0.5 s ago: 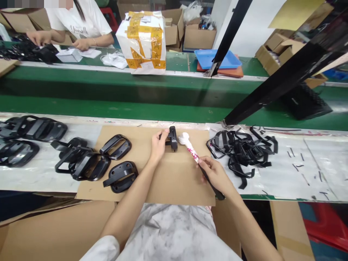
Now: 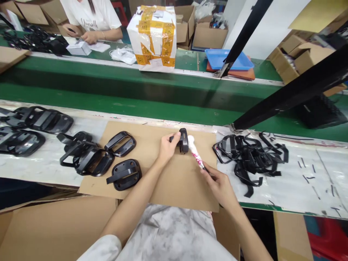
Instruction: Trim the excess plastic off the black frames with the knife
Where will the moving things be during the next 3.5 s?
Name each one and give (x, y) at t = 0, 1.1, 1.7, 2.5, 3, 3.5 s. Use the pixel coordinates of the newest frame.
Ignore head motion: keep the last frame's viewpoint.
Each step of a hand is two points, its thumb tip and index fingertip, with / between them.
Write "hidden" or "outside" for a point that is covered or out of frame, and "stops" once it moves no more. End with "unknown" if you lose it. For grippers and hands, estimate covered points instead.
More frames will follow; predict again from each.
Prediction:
hammer with white-wrapped head: (200, 162) (197, 154) (206, 151) (204, 160) (198, 158) (197, 164)
black plastic frame with handle: (183, 141) (180, 152) (182, 143) (184, 140) (181, 138) (182, 148)
left hand: (180, 131)/(178, 143) (169, 127)/(175, 143) (178, 138)/(174, 149) (178, 134)/(175, 146) (163, 131)/(165, 138) (161, 135)/(163, 145)
right hand: (202, 169)/(199, 161) (192, 167)/(192, 163) (205, 154)/(199, 153) (203, 168)/(197, 165) stops

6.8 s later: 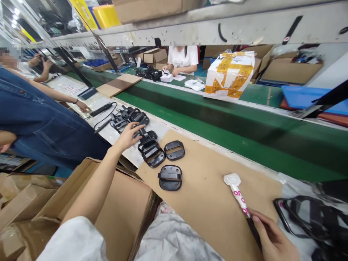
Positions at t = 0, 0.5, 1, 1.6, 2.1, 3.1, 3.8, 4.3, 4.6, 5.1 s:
hammer with white-wrapped head: (245, 208) (261, 202) stops
black plastic frame with handle: (149, 136) (169, 158) (205, 198) (228, 194) (226, 192) (225, 198) (228, 206) (240, 218) (253, 227) (256, 231)
black U-shaped plastic strip: hidden hidden (281, 207) (261, 216) (275, 218) (226, 203) (225, 207) (233, 208) (239, 213) (241, 216)
right hand: (252, 215)/(248, 212) (272, 216)/(263, 212) (286, 222)/(286, 220) (247, 212)/(244, 207) (253, 213)/(249, 208) (238, 224)/(225, 212) (235, 229)/(223, 216) (243, 224)/(259, 196) (270, 241)/(262, 200) (276, 249)/(261, 202)

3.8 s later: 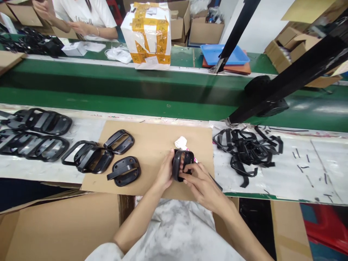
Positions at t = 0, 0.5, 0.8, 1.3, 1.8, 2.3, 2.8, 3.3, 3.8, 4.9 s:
hammer with white-wrapped head: (196, 162) (196, 162) (196, 162) (196, 162) (196, 162) (196, 162) (196, 162) (200, 162) (194, 159) (199, 148)
black plastic frame with handle: (183, 165) (191, 169) (197, 171) (200, 172) (205, 157) (200, 157) (181, 153) (177, 138) (180, 139) (186, 143)
black U-shaped plastic strip: (177, 169) (180, 167) (182, 170) (185, 170) (189, 153) (185, 155) (169, 151) hidden hidden hidden
left hand: (175, 148)/(182, 157) (182, 151)/(186, 159) (184, 153)/(185, 163) (186, 156)/(185, 167) (187, 158)/(190, 165) (185, 161)/(187, 168) (169, 135)/(169, 151) (170, 127)/(167, 138) (176, 131)/(173, 142) (170, 130)/(174, 139)
right hand: (187, 180)/(177, 177) (187, 176)/(196, 147) (201, 177)/(196, 150) (206, 179)/(197, 151) (213, 157)/(204, 134) (209, 159)/(197, 135) (182, 166)/(188, 139) (200, 159)/(197, 163) (198, 165)/(194, 163) (190, 159)/(194, 159)

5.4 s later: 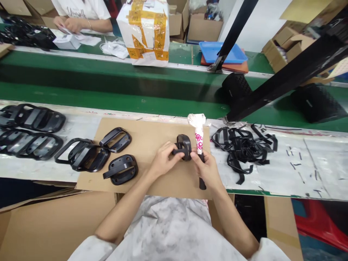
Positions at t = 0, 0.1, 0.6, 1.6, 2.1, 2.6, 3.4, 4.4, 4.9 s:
hammer with white-wrapped head: (200, 148) (202, 147) (204, 153) (195, 154) (194, 150) stops
black plastic frame with handle: (183, 147) (178, 139) (181, 136) (171, 142) (191, 172) (190, 181) (190, 180) (190, 177) (192, 176)
left hand: (182, 152)/(177, 153) (175, 139)/(170, 147) (178, 132)/(170, 141) (154, 127)/(152, 146) (177, 176)/(176, 161) unknown
right hand: (193, 151)/(193, 152) (199, 149)/(196, 148) (203, 160)/(199, 154) (198, 160)/(197, 152) (192, 158)/(188, 150) (184, 163)/(181, 154) (185, 161)/(180, 155) (185, 160)/(182, 153) (184, 160)/(181, 160)

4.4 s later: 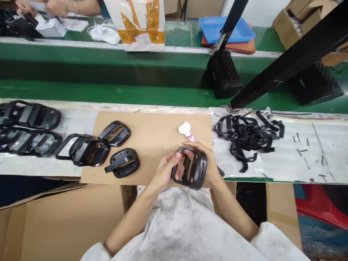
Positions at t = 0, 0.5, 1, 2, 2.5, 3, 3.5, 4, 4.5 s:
hammer with white-wrapped head: (195, 141) (195, 141) (195, 141) hidden hidden (197, 148) (199, 149) stops
black plastic frame with handle: (192, 167) (194, 167) (195, 153) (53, 161) outside hidden hidden hidden hidden
black plastic frame with handle: (115, 133) (115, 133) (115, 133) (115, 133) (115, 133) (115, 133) (116, 135) (137, 156) (169, 147)
black U-shaped plastic strip: hidden hidden hidden hidden hidden hidden hidden (240, 130) (246, 117)
left hand: (180, 151)/(178, 165) (182, 152)/(180, 168) (178, 153)/(180, 146) outside/(29, 168) outside outside (120, 128)/(118, 122) (138, 131)/(144, 119) (170, 137)/(170, 139)
right hand: (186, 151)/(183, 144) (185, 151)/(182, 151) (182, 154)/(176, 162) unknown

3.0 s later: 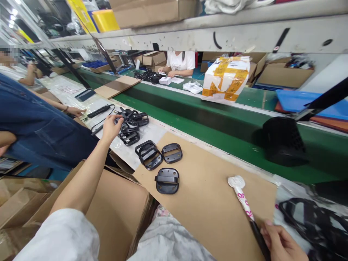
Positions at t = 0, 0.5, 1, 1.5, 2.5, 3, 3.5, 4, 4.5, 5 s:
hammer with white-wrapped head: (249, 215) (258, 220) (261, 220) stops
black plastic frame with handle: (172, 152) (173, 153) (195, 184) (216, 193) (227, 199) (226, 199) (222, 197) (244, 216) (248, 222) (246, 220)
black U-shaped plastic strip: hidden hidden (336, 237) outside (221, 196) (220, 196) (216, 194) (229, 205) stops
left hand: (123, 119)/(123, 118) (180, 151)/(179, 144) (210, 166)/(214, 159) (224, 184)/(221, 185) (231, 185)/(224, 190) (226, 182)/(223, 184) (225, 182)/(221, 185) (236, 190)/(235, 202) (240, 195)/(238, 205) (237, 195)/(232, 202)
right hand: (264, 220)/(264, 234) (273, 223)/(269, 238) (319, 225)/(320, 221) outside (231, 221)/(219, 210) (234, 225)/(224, 216) (224, 218)/(215, 205) (241, 225)/(259, 195) (246, 218)/(250, 195) (242, 216)/(249, 194)

